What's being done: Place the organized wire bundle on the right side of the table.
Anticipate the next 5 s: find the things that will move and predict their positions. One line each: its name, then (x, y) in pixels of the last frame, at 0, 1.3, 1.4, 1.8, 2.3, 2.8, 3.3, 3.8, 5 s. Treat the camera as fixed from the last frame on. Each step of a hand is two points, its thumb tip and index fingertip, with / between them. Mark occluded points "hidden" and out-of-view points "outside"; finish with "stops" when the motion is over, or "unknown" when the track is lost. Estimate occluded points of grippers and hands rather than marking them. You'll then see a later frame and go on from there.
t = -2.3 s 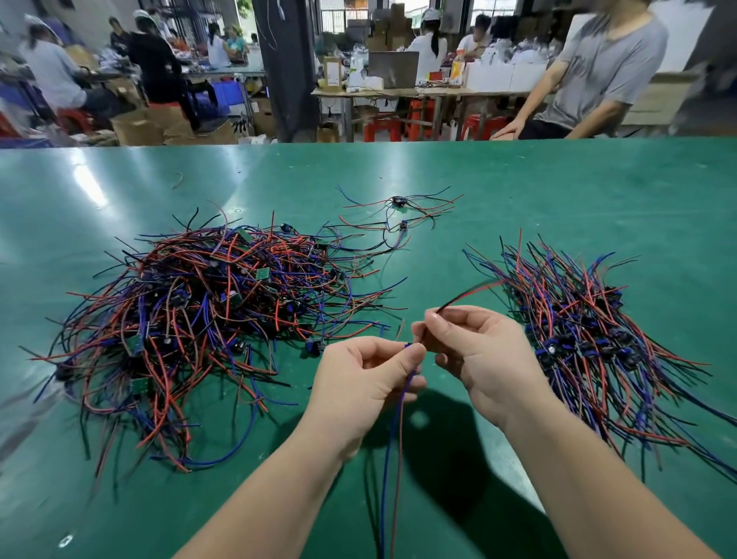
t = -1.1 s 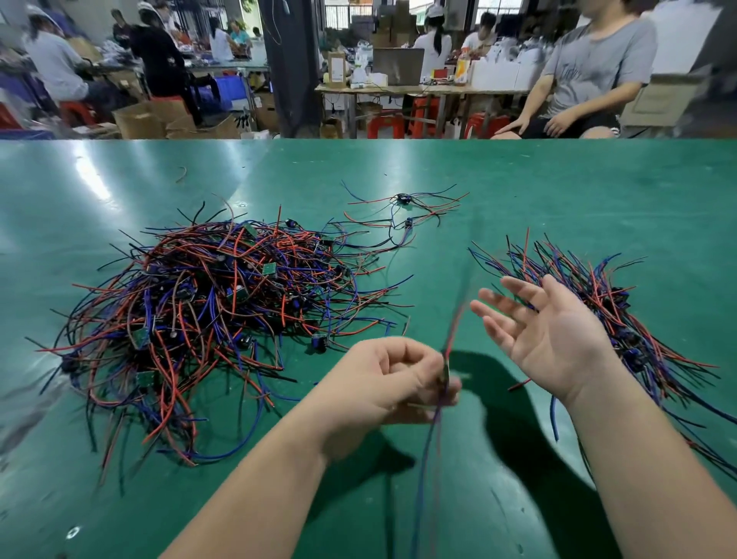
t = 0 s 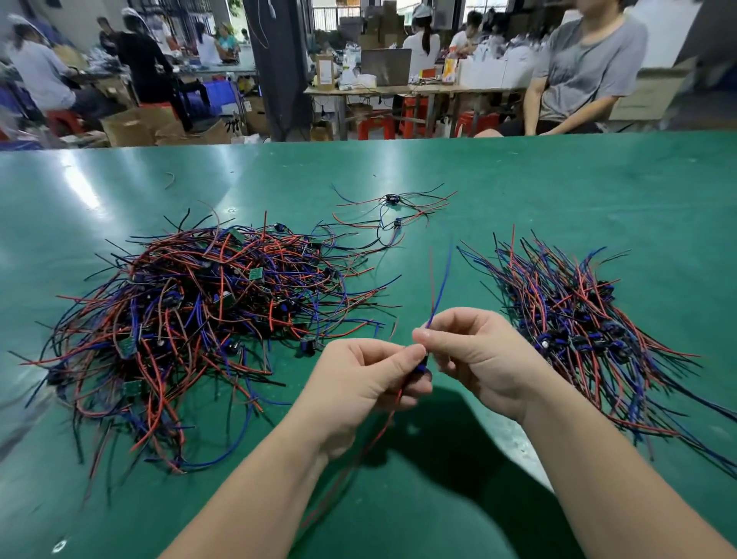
small circuit module with colored wires: (420, 364) (409, 326) (441, 300) (584, 326) hidden hidden hidden hidden hidden
small circuit module with colored wires: (306, 347) (306, 347) (318, 350) (354, 361) (393, 340) (452, 306) (428, 305) (436, 318) (436, 381)
left hand: (429, 355)/(435, 369) (387, 322)/(408, 336) (375, 321)/(397, 329) (356, 354)/(364, 339) (390, 333)/(414, 318) (408, 326)/(373, 282) (403, 330)/(406, 335) (436, 327)/(417, 352) (446, 393)/(437, 394)
right hand: (416, 342)/(428, 341) (397, 333)/(402, 323) (435, 309)/(435, 299) (585, 324)/(586, 322) (393, 383)/(375, 315) (457, 280)/(422, 284) (452, 283)/(411, 278) (448, 299)/(469, 283) (503, 296)/(506, 292)

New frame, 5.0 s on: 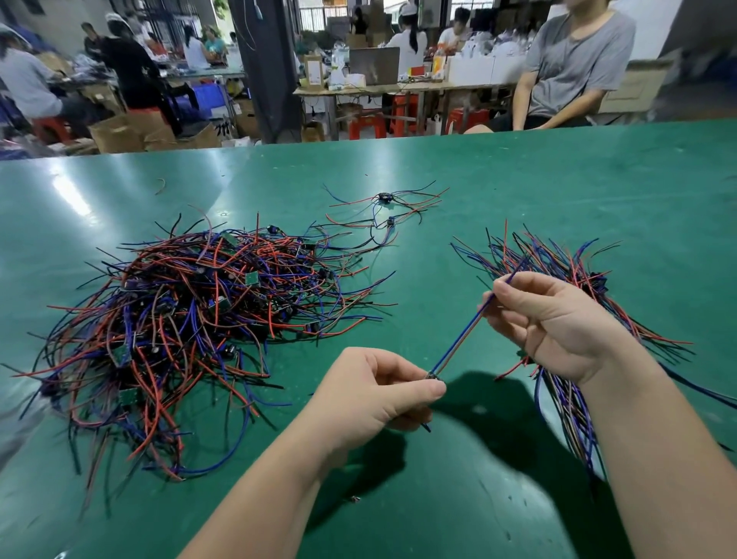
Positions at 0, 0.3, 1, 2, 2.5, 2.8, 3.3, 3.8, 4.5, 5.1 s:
small circuit module with colored wires: (432, 378) (429, 377) (421, 381) (342, 285) (463, 294) (429, 347) (444, 369) (408, 332) (576, 275) (593, 328)
left hand: (443, 390)/(434, 390) (440, 389)/(430, 385) (434, 393)/(422, 390) (338, 295)/(354, 295) (426, 345)/(435, 318) (439, 350)/(443, 375) (451, 384)/(445, 395) (416, 343)/(412, 341) (409, 348)/(411, 337) (370, 352)/(370, 331)
right hand: (497, 291)/(499, 287) (492, 285)/(511, 289) (499, 286)/(509, 287) (417, 369)/(406, 347) (463, 276)/(454, 289) (426, 324)/(425, 341) (516, 267)/(521, 276) (409, 325)/(408, 330) (575, 266)/(582, 266) (589, 323)/(593, 325)

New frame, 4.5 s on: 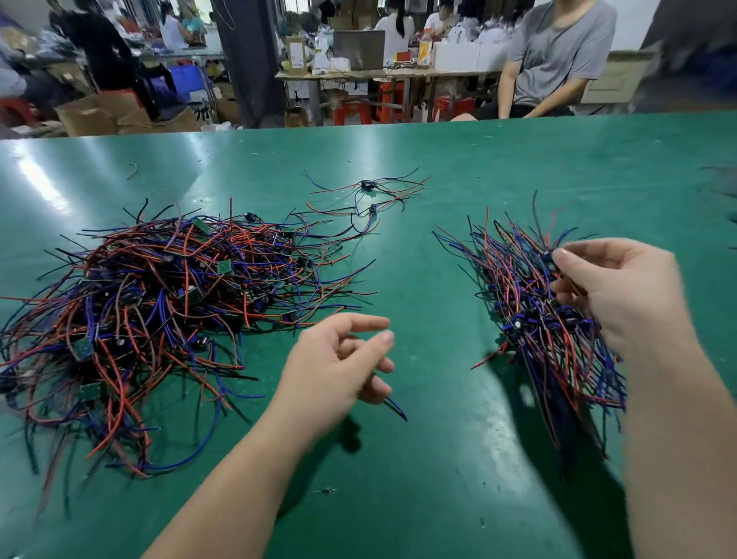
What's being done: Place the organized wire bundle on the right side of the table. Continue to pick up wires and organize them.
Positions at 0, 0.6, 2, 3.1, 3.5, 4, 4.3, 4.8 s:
small circuit module with colored wires: (553, 260) (569, 314) hidden hidden hidden hidden hidden hidden
small circuit module with colored wires: hidden hidden (326, 308) (393, 318) (387, 318) (387, 322) (395, 333) (405, 364)
loose blue wire: (393, 406) (393, 406) (349, 358) (298, 339) stops
left hand: (386, 336)/(388, 325) (348, 341)/(348, 320) (322, 317)/(336, 307) (377, 308)/(397, 301) (386, 317)/(388, 323) (382, 317)/(390, 332) (398, 340)/(394, 348) (413, 372)/(408, 375)
right hand: (552, 252)/(560, 252) (566, 310)/(569, 312) (377, 388)/(382, 376) (430, 268)/(401, 298) (420, 268)/(382, 288) (396, 304)/(382, 292) (393, 307)/(391, 312) (483, 244)/(488, 254)

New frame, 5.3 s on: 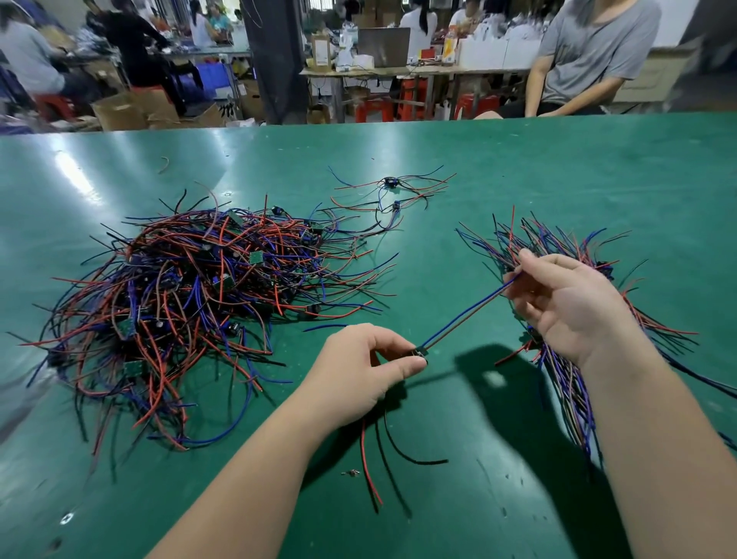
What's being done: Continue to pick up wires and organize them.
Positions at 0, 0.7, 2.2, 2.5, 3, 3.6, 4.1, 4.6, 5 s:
small circuit module with colored wires: (419, 353) (392, 290) (419, 349) (423, 352) (408, 350) (411, 347) (409, 323) (559, 289) (554, 294)
left hand: (427, 362)/(418, 361) (394, 302)/(382, 296) (433, 358)/(429, 355) (438, 362)/(430, 359) (423, 358)/(413, 357) (427, 346)/(418, 352) (367, 290)/(420, 328) (362, 313)/(380, 316) (371, 332)/(383, 314)
right hand: (517, 250)/(529, 265) (412, 329)/(406, 300) (505, 254)/(500, 264) (496, 253)/(495, 267) (511, 243)/(507, 261) (539, 244)/(519, 245) (403, 329)/(400, 315) (548, 280)/(558, 280) (547, 284)/(551, 295)

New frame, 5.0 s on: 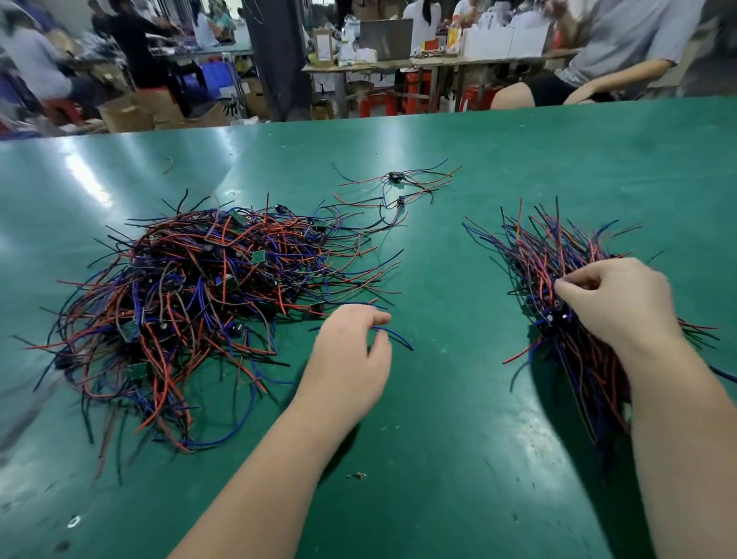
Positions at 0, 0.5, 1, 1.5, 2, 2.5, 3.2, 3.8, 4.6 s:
small circuit module with colored wires: (316, 310) (316, 310) (341, 304) (374, 295) (418, 284) (432, 317) (424, 336) (436, 354) (367, 286)
loose blue wire: (385, 331) (385, 331) (370, 337) (366, 338) hidden hidden hidden (434, 425) (434, 425)
left hand: (375, 330)/(387, 311) (374, 330)/(375, 328) (320, 330)/(326, 311) (335, 314)/(349, 308) (417, 306)/(396, 273) (433, 331)/(431, 328) (445, 344)/(430, 350) (451, 368)/(430, 364) (367, 284)/(377, 264)
right hand: (556, 279)/(560, 289) (452, 295)/(452, 308) (413, 329)/(413, 342) (402, 338)/(404, 351) (439, 276)/(413, 273) (427, 296)/(418, 296) (416, 313)/(420, 310) (507, 256)/(514, 250) (437, 315)/(433, 295)

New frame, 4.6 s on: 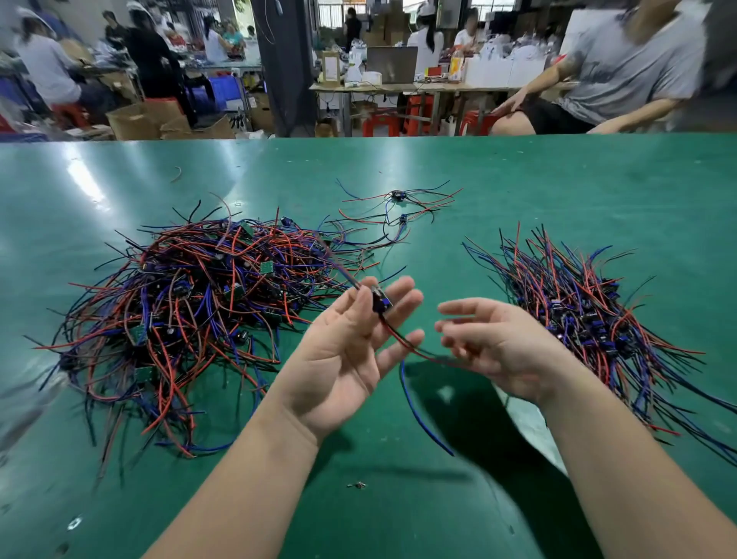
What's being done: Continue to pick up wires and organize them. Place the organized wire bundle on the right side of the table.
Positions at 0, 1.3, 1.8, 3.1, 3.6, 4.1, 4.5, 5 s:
small circuit module with colored wires: (379, 301) (452, 385) (414, 337) hidden hidden hidden hidden hidden
left hand: (379, 299)/(386, 280) (465, 394)/(452, 393) (403, 324)/(420, 338) (357, 339)/(385, 324) (351, 336)/(380, 318) (333, 316)/(357, 300) (272, 297)/(274, 281) (274, 318)/(258, 294)
right hand: (439, 331)/(435, 312) (513, 274)/(521, 281) (415, 332)/(419, 327) (392, 384)/(398, 375) (449, 353)/(424, 355) (386, 300)/(378, 296) (414, 345)/(401, 350) (415, 349)/(404, 351)

